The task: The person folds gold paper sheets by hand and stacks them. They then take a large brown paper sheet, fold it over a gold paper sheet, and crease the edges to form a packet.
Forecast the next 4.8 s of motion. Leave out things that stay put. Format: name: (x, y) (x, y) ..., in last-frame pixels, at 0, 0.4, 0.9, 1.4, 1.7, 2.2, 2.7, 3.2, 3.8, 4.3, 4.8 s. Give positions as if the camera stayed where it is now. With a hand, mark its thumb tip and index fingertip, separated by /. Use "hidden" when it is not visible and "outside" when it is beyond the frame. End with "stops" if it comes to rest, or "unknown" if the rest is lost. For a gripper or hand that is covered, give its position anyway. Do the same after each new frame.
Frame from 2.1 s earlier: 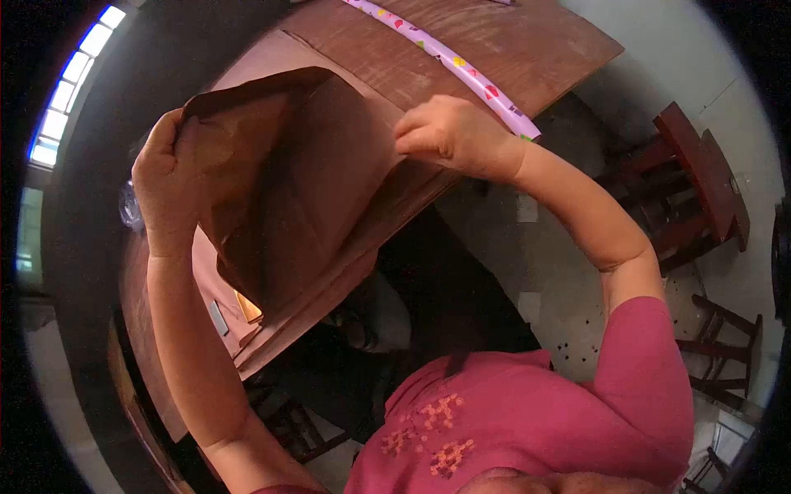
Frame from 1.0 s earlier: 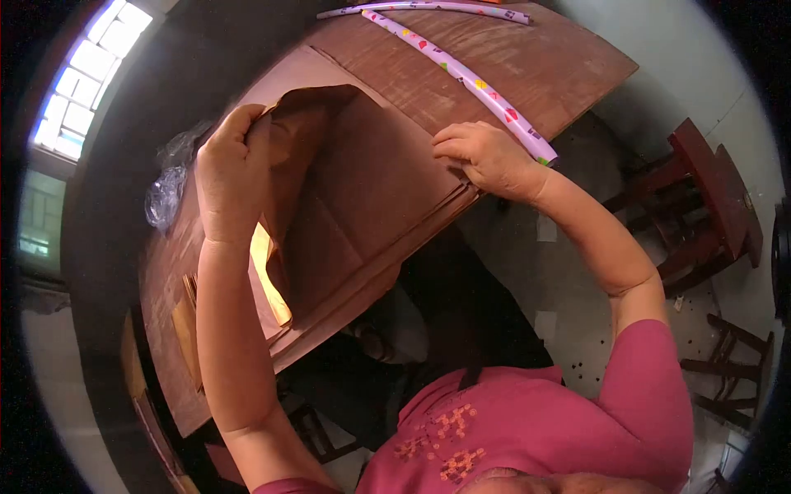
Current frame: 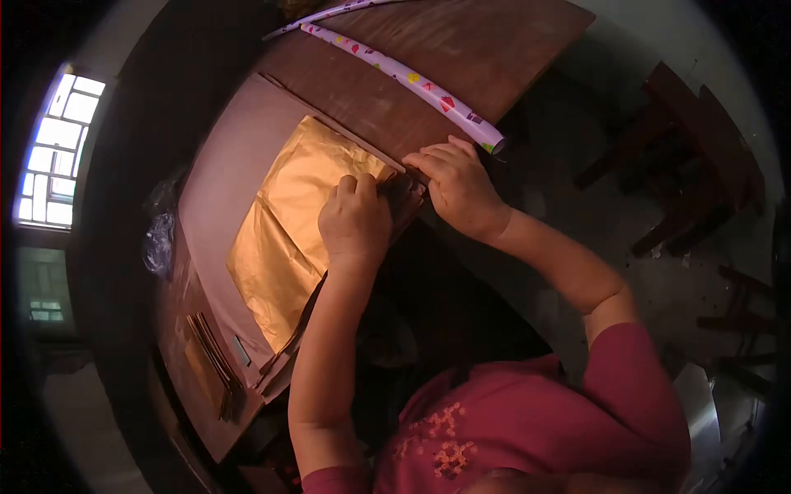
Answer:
bunch of large gold paper sheets: (297, 222) (305, 219) (315, 219) (317, 221) (316, 223) (313, 224) (311, 223) (321, 223) (280, 236) (260, 256) (263, 253)
left hand: (375, 194)/(370, 189) (379, 206)/(379, 206) (385, 225)/(383, 221) (388, 233)/(388, 227) (391, 238)/(389, 229) (389, 244)/(384, 233) (365, 232)/(363, 230) (299, 210)/(308, 209) (180, 159)/(190, 152) (174, 173)/(180, 165) (174, 170)/(181, 162)
right hand: (429, 175)/(409, 160) (427, 187)/(406, 172) (422, 232)/(430, 206) (412, 231)/(424, 202) (412, 230)/(422, 202) (412, 229)/(419, 201) (411, 230)/(420, 203) (427, 217)/(435, 202) (406, 230)/(391, 207) (404, 236)/(390, 217) (409, 233)/(398, 216)

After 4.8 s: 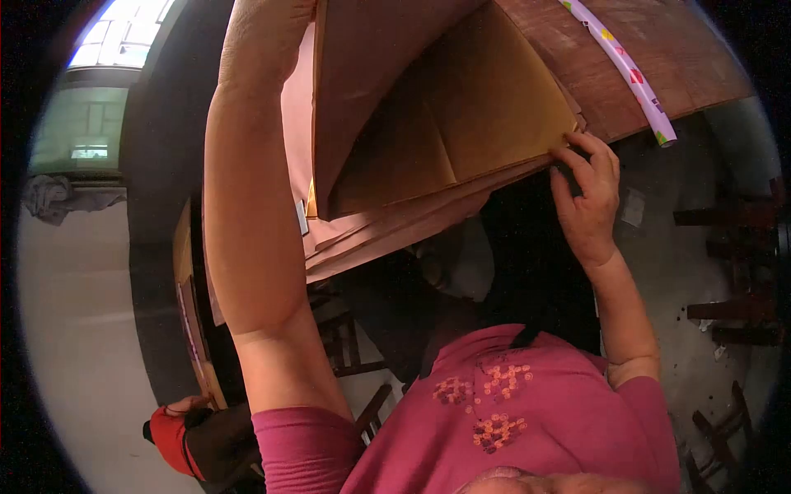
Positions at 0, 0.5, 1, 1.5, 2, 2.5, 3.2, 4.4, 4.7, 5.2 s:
bunch of large gold paper sheets: (402, 111) (453, 93) (459, 87) (440, 95) (412, 106) (430, 83) (435, 82) (415, 83) (419, 83) (426, 86)
left hand: outside outside outside outside/(442, 4) (386, 8)/(398, 17) outside outside (473, 93)/(478, 82) (483, 125)/(494, 111) (487, 148)/(500, 127)
right hand: (559, 171)/(560, 148) (564, 172)/(565, 151) (567, 165)/(570, 145) (529, 41)/(530, 33) (548, 90)/(551, 53) (550, 95)/(555, 69) (502, 2)/outside (488, 14)/(484, 15) stops

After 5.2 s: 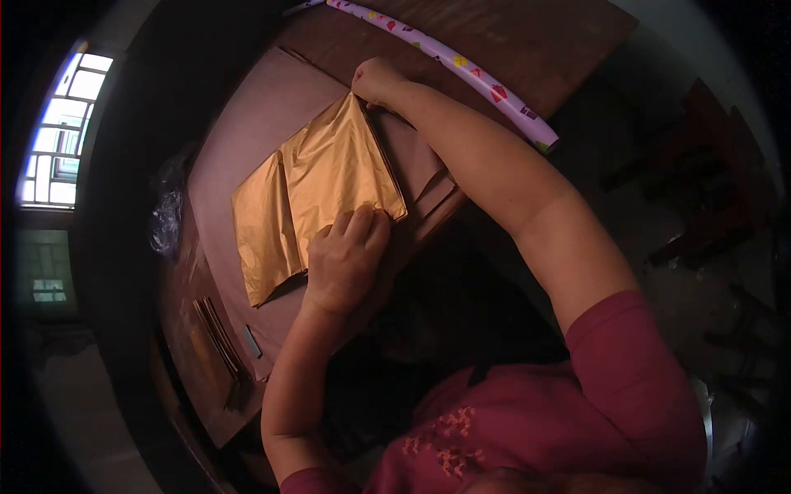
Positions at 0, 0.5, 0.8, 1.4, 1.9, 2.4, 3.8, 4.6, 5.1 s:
bunch of large gold paper sheets: (311, 195) (311, 192) (311, 193) (306, 191) (307, 192) (310, 192) (281, 219) (287, 216) (290, 213)
left hand: (377, 240)/(381, 216) (376, 247)/(379, 220) (380, 251)/(378, 223) (360, 247)/(365, 227) (362, 248)/(367, 228) (377, 246)/(377, 223) (374, 254)/(377, 231) (288, 251)/(283, 216) (224, 231)/(234, 219)
right hand: (354, 90)/(352, 93) (353, 89)/(351, 90) (353, 87)/(350, 90) (351, 91)/(350, 91) (355, 92)/(353, 91) (356, 91)/(357, 91) (324, 112)/(318, 98) (340, 211)/(328, 167) unknown

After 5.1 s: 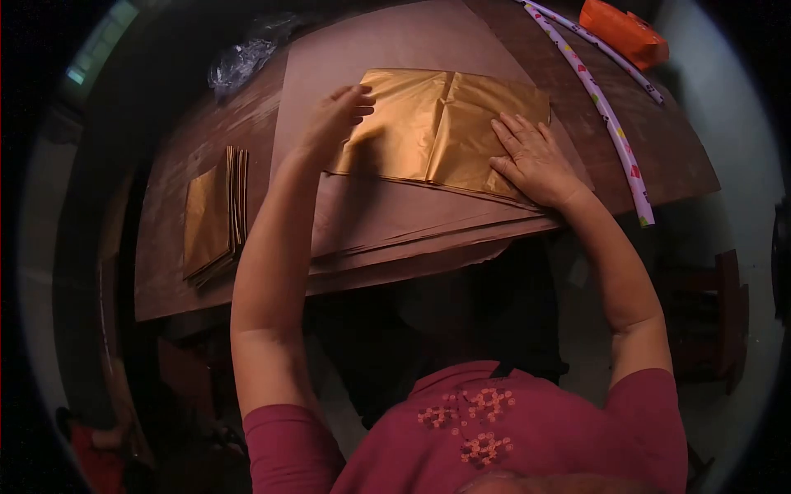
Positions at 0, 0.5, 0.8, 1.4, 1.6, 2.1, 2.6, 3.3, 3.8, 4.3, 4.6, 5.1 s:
bunch of large gold paper sheets: (436, 130) (437, 130) (439, 131) (437, 144) stops
left hand: (364, 93)/(371, 93) (348, 122)/(337, 125) (342, 114)/(337, 120) (333, 139)/(325, 143) (333, 140)/(324, 143) (334, 143)/(325, 145) (439, 144)/(441, 113) (454, 168)/(461, 125) (454, 167)/(460, 127) (454, 168)/(460, 129) (454, 168)/(460, 127) (463, 93)/(448, 89)

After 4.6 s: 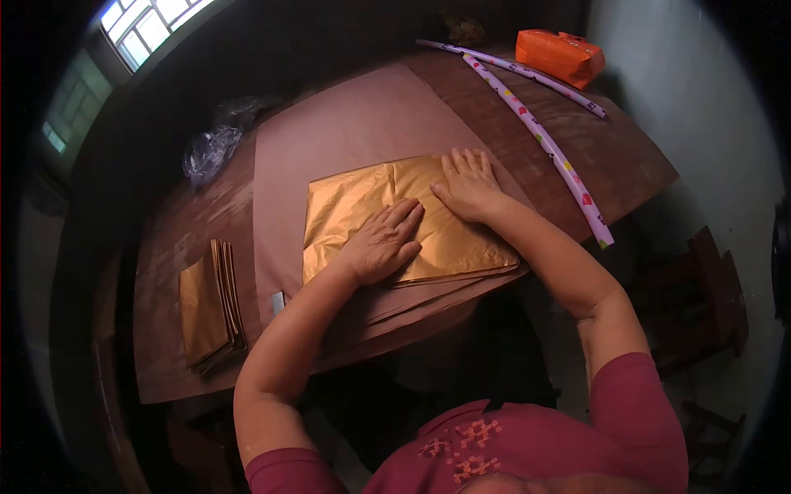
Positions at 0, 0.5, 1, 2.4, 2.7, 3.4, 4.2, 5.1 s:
left hand: (416, 244)/(416, 204) (414, 169)/(401, 166) (412, 158)/(382, 165) (349, 230)/(335, 250) outside outside outside (437, 381)/(444, 385)

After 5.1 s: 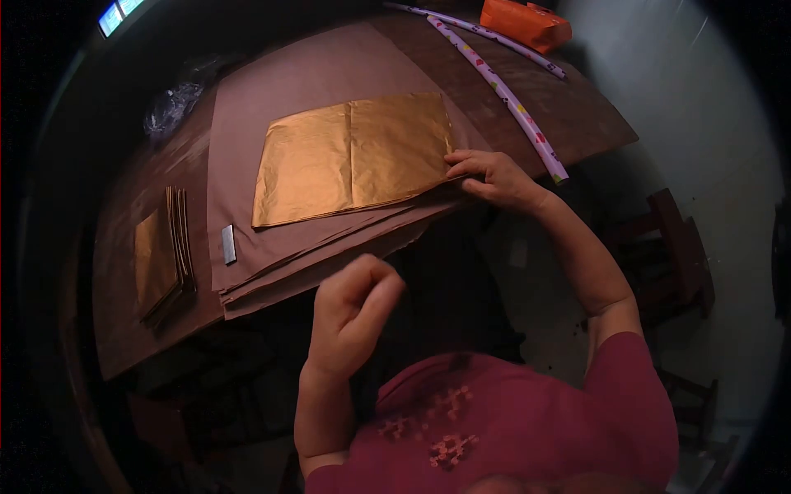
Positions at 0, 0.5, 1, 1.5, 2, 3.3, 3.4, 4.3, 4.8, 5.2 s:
bunch of large gold paper sheets: (351, 158) (355, 155) (338, 152) (359, 167) (357, 178) (489, 126) (520, 147) (524, 196) (489, 171) outside
left hand: (387, 284)/(395, 291) (420, 177)/(411, 161) (361, 123)/(367, 119) (392, 218)/(394, 208) (388, 249)/(397, 208) outside outside/(396, 19) (399, 132)/(429, 116) (378, 145)/(386, 148) outside
right hand: (466, 185)/(453, 174) (453, 167)/(439, 150) (434, 127)/(424, 119) (480, 218)/(465, 151) (453, 216)/(444, 203) (632, 173)/(619, 128) (655, 186)/(647, 148) (632, 211)/(626, 182) (603, 134)/(581, 113) outside

